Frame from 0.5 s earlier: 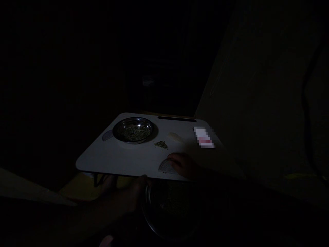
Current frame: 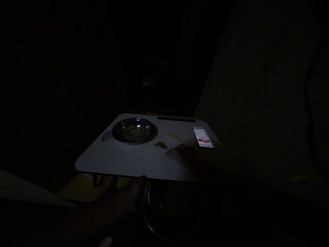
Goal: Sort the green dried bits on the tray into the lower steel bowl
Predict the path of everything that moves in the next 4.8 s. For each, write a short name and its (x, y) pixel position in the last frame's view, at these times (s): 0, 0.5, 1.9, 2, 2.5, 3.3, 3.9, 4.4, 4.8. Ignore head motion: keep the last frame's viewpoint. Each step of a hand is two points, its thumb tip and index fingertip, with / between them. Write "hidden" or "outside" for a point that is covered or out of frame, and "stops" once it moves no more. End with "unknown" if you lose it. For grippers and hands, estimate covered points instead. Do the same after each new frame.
clear plastic semicircular scraper: (172, 154) (174, 148) (173, 145) (173, 145) (173, 145) (171, 148) (171, 146) stops
deep steel bowl: (171, 209) (171, 209) (170, 210) (170, 210) (170, 210) (169, 209) (169, 208) (166, 207) (164, 208)
right hand: (178, 152)/(174, 152) (179, 147)/(175, 147) (176, 142)/(173, 143) (176, 142)/(173, 144) (176, 142)/(173, 144) (175, 145)/(172, 145) (176, 144)/(173, 144) (174, 144)/(171, 144) (173, 144)/(168, 143)

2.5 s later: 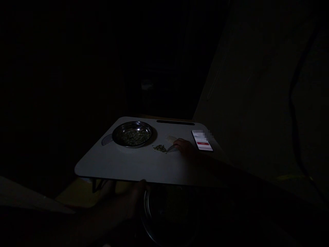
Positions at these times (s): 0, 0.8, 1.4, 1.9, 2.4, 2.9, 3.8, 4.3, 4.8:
clear plastic semicircular scraper: (172, 148) (171, 151) (171, 149) (170, 148) (169, 148) (165, 148) (171, 154) (169, 156) (167, 154)
left hand: (150, 185)/(148, 184) (150, 185)/(148, 186) (146, 182)/(144, 184) (143, 181)/(139, 181) (141, 182)/(137, 181) (138, 180)/(134, 179) (143, 182)/(139, 182) (139, 180)/(135, 179) unknown
right hand: (175, 145)/(172, 147) (174, 148)/(171, 148) (175, 147)/(172, 147) (174, 148)/(170, 147) (172, 147)/(168, 146) (166, 147)/(163, 147) (177, 151)/(172, 151) (173, 155)/(170, 154) (172, 152)/(168, 151)

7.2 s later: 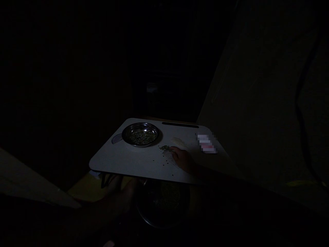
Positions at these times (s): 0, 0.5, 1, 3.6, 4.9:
clear plastic semicircular scraper: (169, 154) (157, 155) (160, 160) (179, 150) (177, 149)
right hand: (173, 153)/(169, 148) (160, 151)/(155, 149) (160, 155)/(156, 157) (183, 148)/(179, 146) (182, 148)/(178, 146)

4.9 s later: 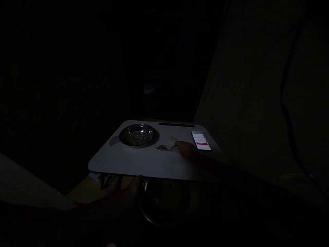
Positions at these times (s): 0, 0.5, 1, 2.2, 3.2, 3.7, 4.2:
clear plastic semicircular scraper: (174, 148) (172, 148) (175, 148) (173, 150) (171, 149) (172, 148) (168, 153)
right hand: (178, 148)/(175, 146) (177, 147)/(173, 146) (180, 147)/(176, 144) (178, 149)/(175, 147) (175, 148)/(171, 146) (174, 147)/(170, 145) (172, 151)/(167, 149)

